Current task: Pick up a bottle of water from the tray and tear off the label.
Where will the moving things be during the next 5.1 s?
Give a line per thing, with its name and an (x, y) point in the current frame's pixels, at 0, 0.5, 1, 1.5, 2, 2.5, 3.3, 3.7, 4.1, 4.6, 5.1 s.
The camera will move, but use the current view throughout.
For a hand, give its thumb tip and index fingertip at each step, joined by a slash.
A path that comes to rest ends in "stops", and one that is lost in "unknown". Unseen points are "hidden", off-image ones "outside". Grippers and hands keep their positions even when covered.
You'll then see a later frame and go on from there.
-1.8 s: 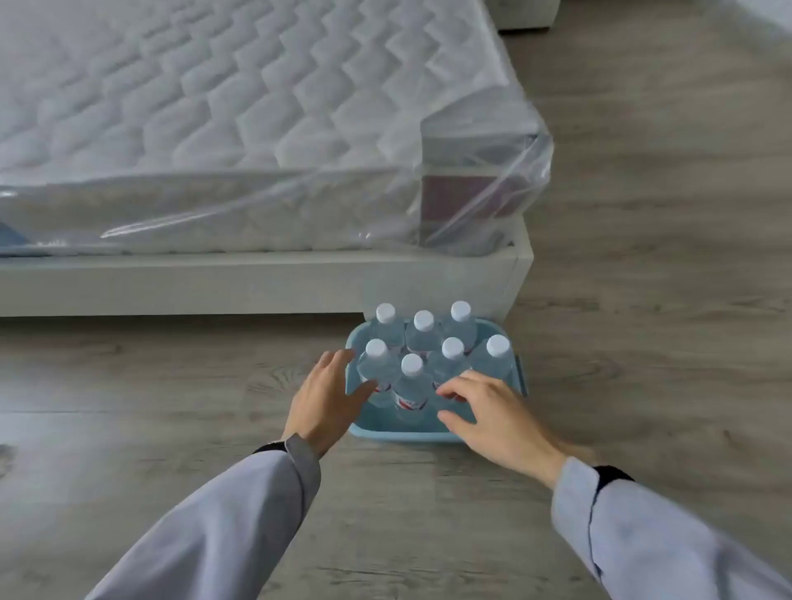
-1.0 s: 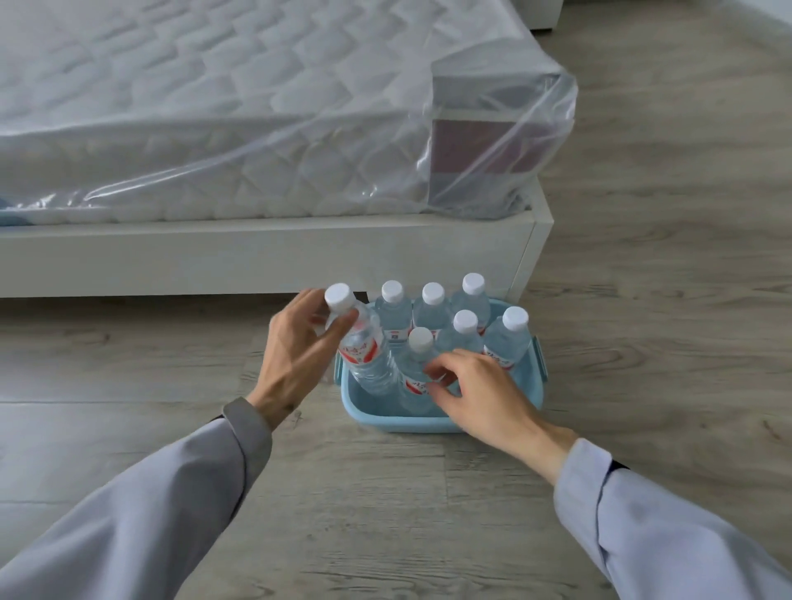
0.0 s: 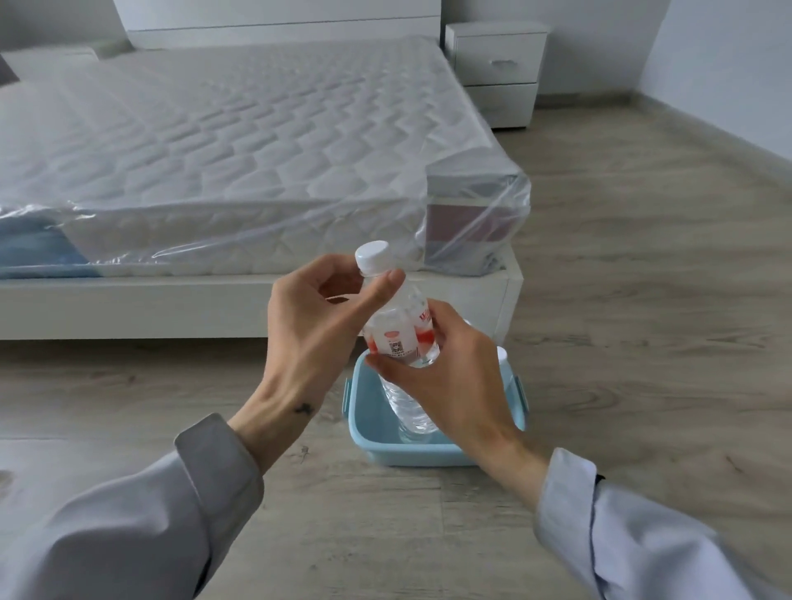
clear water bottle with white cap: (400, 339) (392, 328) (381, 318) (389, 312) (365, 307) (351, 328) (348, 478) (357, 508) (364, 511) (367, 505) (374, 498)
red and white bottle label: (401, 336) (395, 328) (387, 321) (398, 320) (390, 318) (381, 327) (384, 481) (397, 511) (408, 517) (395, 538) (432, 508)
left hand: (394, 276)/(380, 276) (370, 264)/(379, 239) (353, 258)/(366, 225) (363, 249)/(378, 217) (355, 250)/(349, 238) (358, 268)/(320, 256) (357, 432)/(325, 428) (365, 467)/(335, 465) (368, 504)/(359, 476) (376, 494)/(367, 471) (379, 487)/(373, 461)
right hand: (368, 355)/(402, 309) (405, 327)/(412, 292) (403, 339)/(413, 304) (419, 318)/(422, 298) (428, 322)/(412, 317) (421, 325)/(419, 314) (413, 455)/(409, 456) (422, 498)/(413, 491) (425, 507)/(425, 499) (443, 536)/(442, 536) (486, 507)/(485, 505)

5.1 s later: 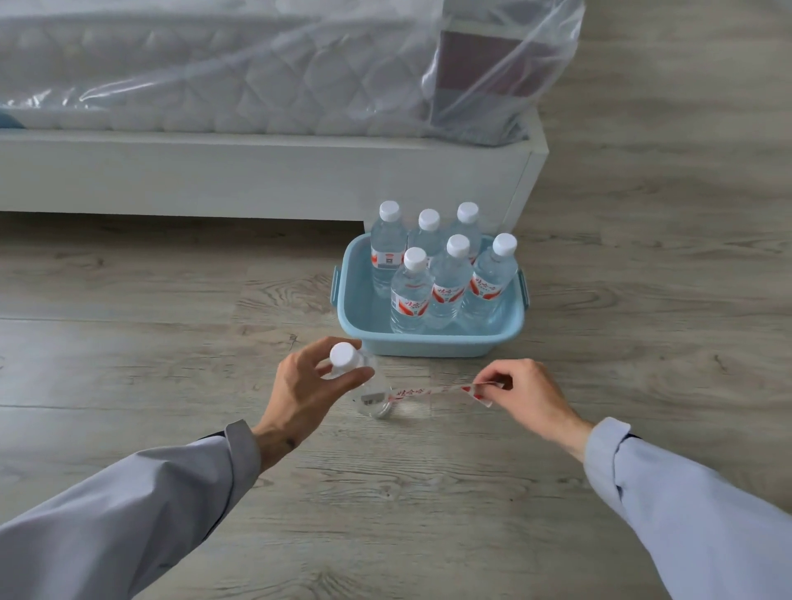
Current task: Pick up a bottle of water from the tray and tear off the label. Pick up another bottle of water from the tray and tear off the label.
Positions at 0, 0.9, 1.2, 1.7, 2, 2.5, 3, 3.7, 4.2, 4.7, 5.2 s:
clear water bottle with white cap: (364, 382) (391, 377) (377, 368) (353, 364) stops
clear water bottle with white cap: (411, 293) (411, 293) (411, 293) (411, 293) (411, 293) (416, 290) (417, 256) (425, 226) (424, 198) (414, 164) (428, 173)
red and white bottle label: (427, 392) (566, 399) (559, 405) (594, 423) stops
red and white bottle label: (410, 304) (410, 304) (410, 304) (410, 304) (410, 304) (416, 303) (414, 268) (422, 238) (419, 204) (412, 185) (419, 197)
left hand: (369, 373)/(363, 348) (399, 372)/(394, 351) (384, 363)/(379, 345) (371, 335)/(358, 308) (425, 270)/(407, 249) (423, 273)/(409, 263) (404, 218)/(403, 197) (413, 149)/(427, 131) (401, 98)/(412, 95) (383, 42)/(410, 16) (418, 66)/(433, 36)
right hand: (476, 394)/(475, 392) (578, 372)/(583, 381) (583, 364)/(586, 354) (496, 353)/(489, 350) (475, 339)/(473, 332) (470, 330)/(469, 315) (439, 258)/(436, 232) (422, 271)/(433, 217) (417, 231)/(458, 178) (456, 198)/(467, 163) (464, 201)/(473, 179)

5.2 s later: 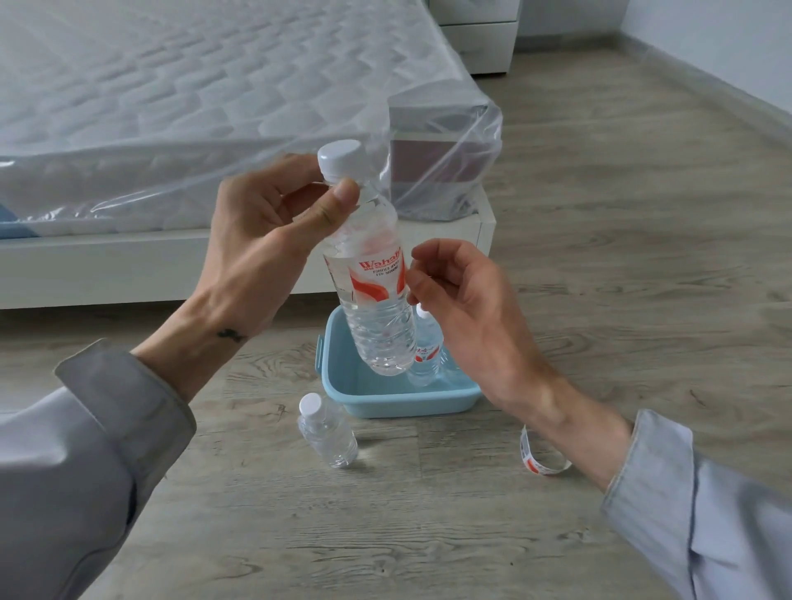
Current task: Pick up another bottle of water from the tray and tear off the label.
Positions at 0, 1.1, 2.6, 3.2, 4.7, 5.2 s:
clear water bottle with white cap: (368, 262) (368, 301) (425, 438) (420, 439) stops
red and white bottle label: (369, 277) (392, 306) (458, 457) (478, 453) (490, 437) (490, 437)
left hand: (353, 188)/(363, 166) (370, 231)/(344, 228) (433, 433)/(426, 409) (432, 434)/(429, 411) (388, 401)/(374, 371) (334, 447)/(310, 402)
right hand: (409, 277)/(412, 259) (423, 291)/(425, 300) (499, 448)/(493, 441) (518, 449)/(513, 441) (438, 450)/(429, 400) (417, 470)/(421, 406)

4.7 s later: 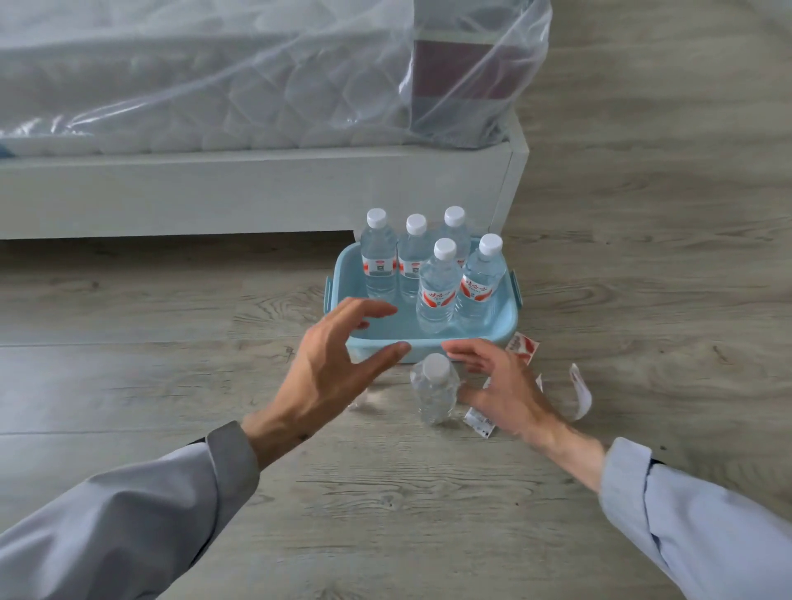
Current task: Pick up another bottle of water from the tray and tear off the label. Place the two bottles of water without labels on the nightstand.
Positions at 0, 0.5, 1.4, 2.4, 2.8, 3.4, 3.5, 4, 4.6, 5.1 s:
clear water bottle with white cap: (356, 398) (330, 374) (329, 321) hidden hidden hidden hidden hidden outside outside
clear water bottle with white cap: (434, 390) (434, 388) (432, 318) hidden hidden hidden hidden hidden outside outside
left hand: (406, 345)/(391, 313) (346, 390)/(320, 345) (354, 359)/(329, 312) unknown
right hand: (453, 396)/(445, 346) (431, 416)/(437, 352) (414, 345)/(437, 299) unknown

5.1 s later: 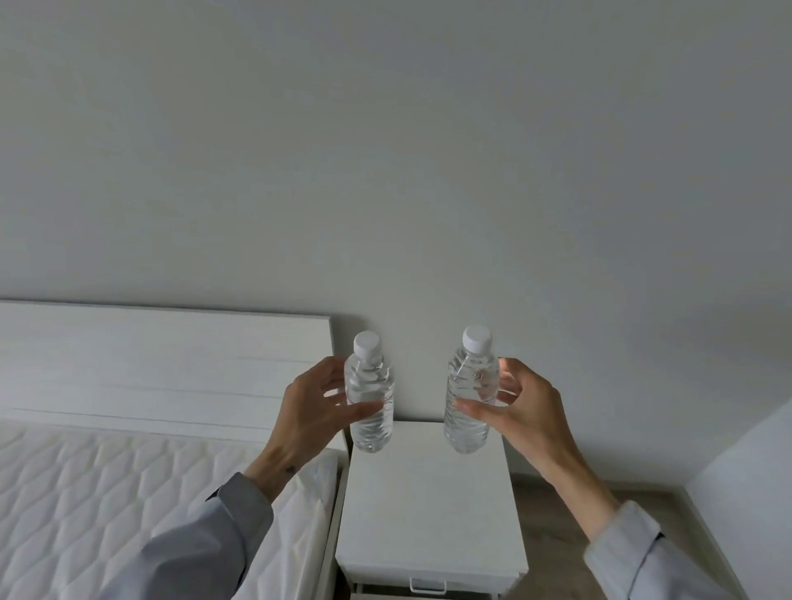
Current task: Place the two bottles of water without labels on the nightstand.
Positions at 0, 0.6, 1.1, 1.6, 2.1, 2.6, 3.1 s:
clear water bottle with white cap: (369, 393) (391, 416) (397, 420) stops
clear water bottle with white cap: (471, 391) (425, 417) (423, 420) (418, 426) stops
left hand: (376, 408)/(361, 372) (393, 427)/(389, 404) (399, 432)/(393, 410) stops
right hand: (456, 410)/(480, 382) (416, 431)/(427, 411) (416, 431)/(425, 413) (412, 438)/(419, 420) stops

